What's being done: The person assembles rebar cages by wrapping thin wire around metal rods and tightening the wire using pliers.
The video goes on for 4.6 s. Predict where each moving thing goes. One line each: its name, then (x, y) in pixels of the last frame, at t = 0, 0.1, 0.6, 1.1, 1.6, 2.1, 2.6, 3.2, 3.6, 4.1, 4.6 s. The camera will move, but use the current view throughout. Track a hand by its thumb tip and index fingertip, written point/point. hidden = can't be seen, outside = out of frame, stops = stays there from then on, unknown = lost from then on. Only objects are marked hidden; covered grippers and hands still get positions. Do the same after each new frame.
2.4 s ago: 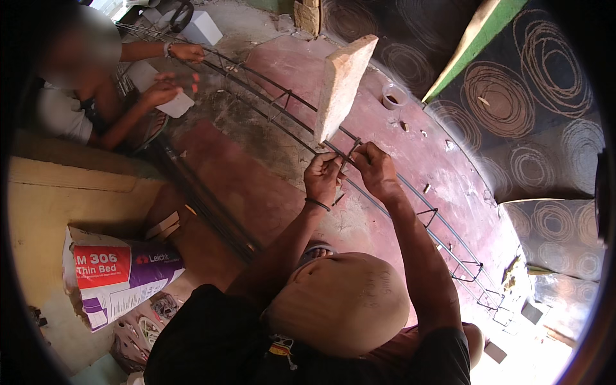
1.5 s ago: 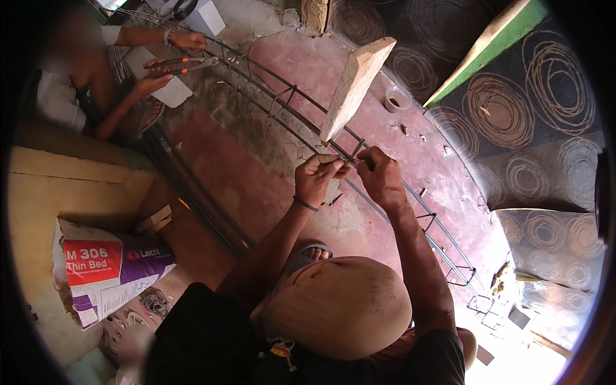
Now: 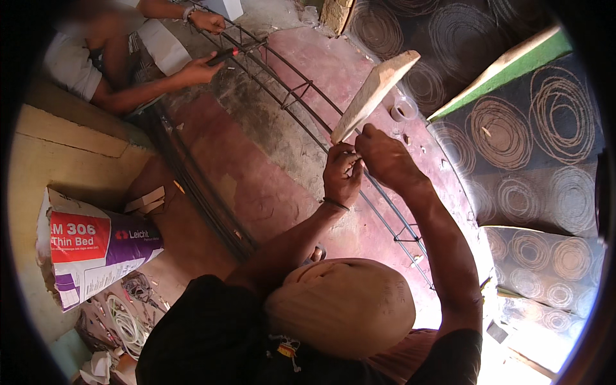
left hand: (361, 162)/(360, 156) (358, 163)/(358, 157) (359, 162)/(357, 158) (359, 168)/(355, 153) (344, 171)/(344, 162) (271, 101)/(286, 99) (300, 85)/(283, 65) (302, 89)/(299, 76) (297, 80)/(297, 77) (311, 158)/(311, 151) (360, 172)/(352, 157)
right hand: (366, 155)/(364, 150) (366, 151)/(365, 148) (370, 159)/(367, 152) (376, 162)/(374, 152) (374, 159)/(372, 153) (370, 158)/(371, 153) (373, 156)/(373, 153) (370, 162)/(368, 156) (368, 160)/(367, 156) (369, 160)/(369, 155) (372, 154)/(371, 150)

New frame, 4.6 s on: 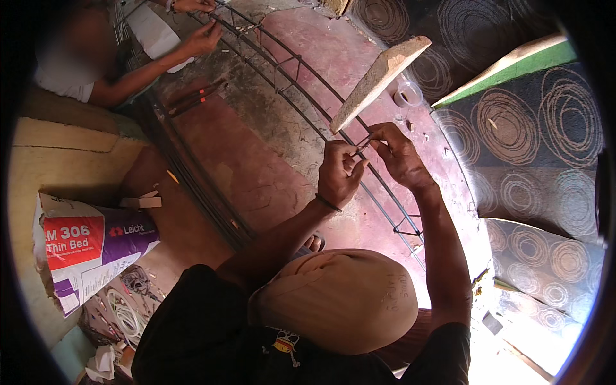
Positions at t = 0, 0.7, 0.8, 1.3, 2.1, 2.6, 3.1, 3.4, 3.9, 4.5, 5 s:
long metal pincer pliers: (406, 306) (406, 306) (406, 306) (406, 306) (406, 306) (406, 306) (406, 306) (401, 311) (469, 301) (392, 151) (387, 148)
left hand: (363, 162)/(355, 146) (328, 152)/(359, 153) (327, 146)/(358, 147) (356, 166)/(347, 154) (367, 151)/(363, 147) (364, 158)/(367, 153) (341, 159)/(340, 140) (327, 159)/(326, 151) (362, 157)/(370, 169) (390, 171)/(395, 168) (391, 165)/(398, 164)
right hand: (376, 143)/(375, 139) (379, 143)/(374, 143) (378, 142)/(373, 142) (381, 143)/(382, 141) (370, 140)/(379, 142) (374, 165)/(377, 180) (411, 311)/(405, 313) (385, 318)/(383, 315) (449, 311)/(455, 291) (438, 161)/(418, 137) (433, 155)/(414, 134)

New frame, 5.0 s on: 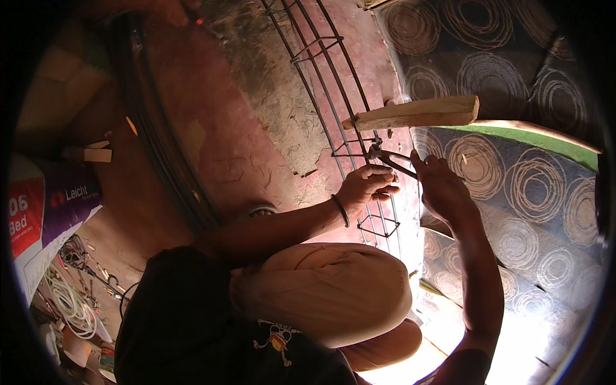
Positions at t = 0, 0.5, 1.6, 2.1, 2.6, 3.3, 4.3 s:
long metal pincer pliers: (397, 162) (406, 183) (402, 184) (402, 157) (399, 181) (399, 173) (403, 178)
left hand: (388, 174)/(390, 173) (394, 154)/(403, 167) (390, 144)/(401, 160) (393, 153)/(398, 162) (386, 161)/(395, 179) (394, 156)/(403, 166) (397, 144)/(413, 161)
right hand: (429, 180)/(417, 155) (411, 198)/(407, 179) (416, 213)/(425, 175) (426, 159)/(426, 153) (405, 203)/(406, 208) (427, 196)/(426, 164) (425, 200)/(437, 170)

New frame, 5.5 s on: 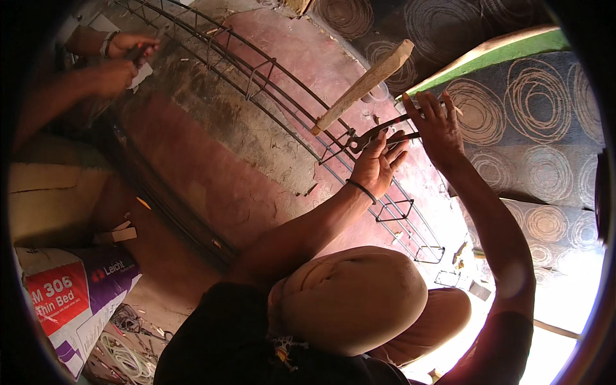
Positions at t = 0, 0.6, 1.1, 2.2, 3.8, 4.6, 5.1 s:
long metal pincer pliers: (385, 133) (385, 156) (388, 159) (395, 167) (386, 156) (404, 157) (374, 156)
left hand: (381, 131)/(390, 126) (357, 129)/(377, 139) (361, 133)/(378, 142) (367, 138)/(386, 149) (385, 150)/(392, 151) (410, 153)/(409, 152) (390, 120)/(385, 110)
right hand: (423, 122)/(408, 95) (424, 165)/(415, 140) (418, 170)/(415, 143) (418, 179)/(418, 148) (411, 158)/(413, 143) (432, 178)/(432, 175) (411, 175)/(409, 162)

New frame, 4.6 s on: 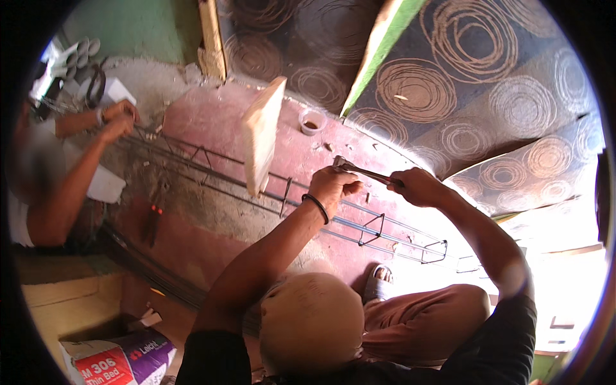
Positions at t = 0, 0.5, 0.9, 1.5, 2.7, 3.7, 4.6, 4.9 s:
long metal pincer pliers: (368, 173) (358, 178) (367, 188) stops
thin tie wire: hidden hidden (352, 136) (366, 123) (282, 190) (282, 185) (283, 178) (281, 178)
left hand: (355, 175)/(355, 174) (325, 151)/(319, 143) (360, 144)/(350, 138) (363, 127)/(359, 128) (281, 195)/(277, 185) (279, 188)/(270, 188) (274, 171)/(272, 167) (269, 183)/(273, 179)
right hand: (389, 188)/(390, 184) (386, 184)/(380, 172) (365, 135)/(348, 139) (372, 123)/(365, 123) (293, 184)/(289, 189) (288, 183)/(286, 189) (293, 183)/(289, 179) (292, 184)/(288, 180)

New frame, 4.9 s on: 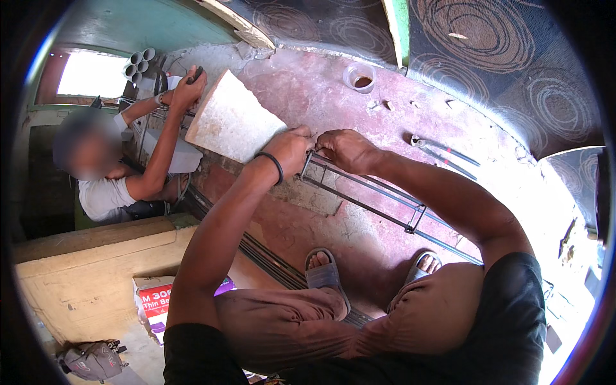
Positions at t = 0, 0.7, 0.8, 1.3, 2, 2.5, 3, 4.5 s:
left hand: (302, 154)/(308, 148) (299, 156)/(308, 138) (299, 153)/(305, 134) (296, 165)/(292, 164) (302, 152)/(294, 151) (313, 154)/(310, 140) (324, 159)/(321, 142) (314, 145)/(308, 144)
right hand: (324, 153)/(321, 149) (321, 154)/(322, 148) (320, 155)/(322, 150) (322, 156)/(324, 152) (320, 151)/(323, 148) (328, 148)/(334, 144) (330, 147)/(332, 141) (360, 138)/(360, 142)

